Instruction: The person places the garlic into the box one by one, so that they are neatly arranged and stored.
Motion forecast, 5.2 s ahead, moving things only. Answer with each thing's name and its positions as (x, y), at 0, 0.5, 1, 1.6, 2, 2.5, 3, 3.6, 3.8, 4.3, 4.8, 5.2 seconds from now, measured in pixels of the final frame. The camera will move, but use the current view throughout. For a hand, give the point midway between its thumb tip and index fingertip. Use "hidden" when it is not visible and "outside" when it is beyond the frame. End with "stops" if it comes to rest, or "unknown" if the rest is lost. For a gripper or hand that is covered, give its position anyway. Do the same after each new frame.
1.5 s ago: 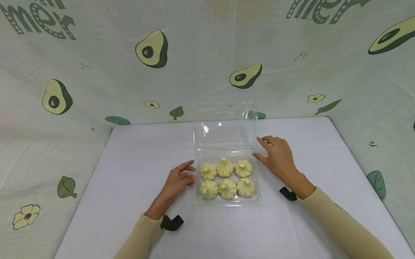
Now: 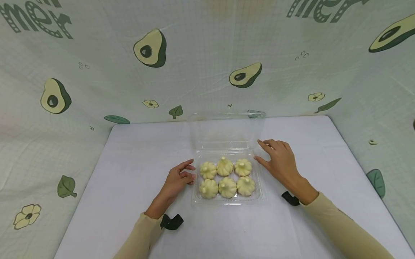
left hand: (195, 170) (195, 170) (195, 170) (195, 170) (195, 171) (194, 170) (192, 165) (194, 167) (194, 167) (194, 168) (194, 165) (195, 161)
right hand: (259, 150) (260, 153) (262, 156) (266, 163) (265, 162) (264, 160) (264, 161) (264, 162) (264, 162) (265, 161) (266, 168) (265, 178)

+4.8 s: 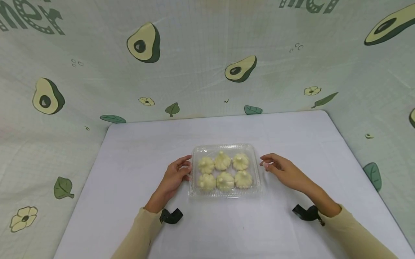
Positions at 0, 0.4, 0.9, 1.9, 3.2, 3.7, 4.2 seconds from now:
clear plastic clamshell box: (224, 171) (225, 166) (224, 161) stops
left hand: (192, 163) (192, 158) (192, 154) (192, 153) (194, 186) stops
right hand: (264, 163) (263, 173) (261, 181) (260, 186) stops

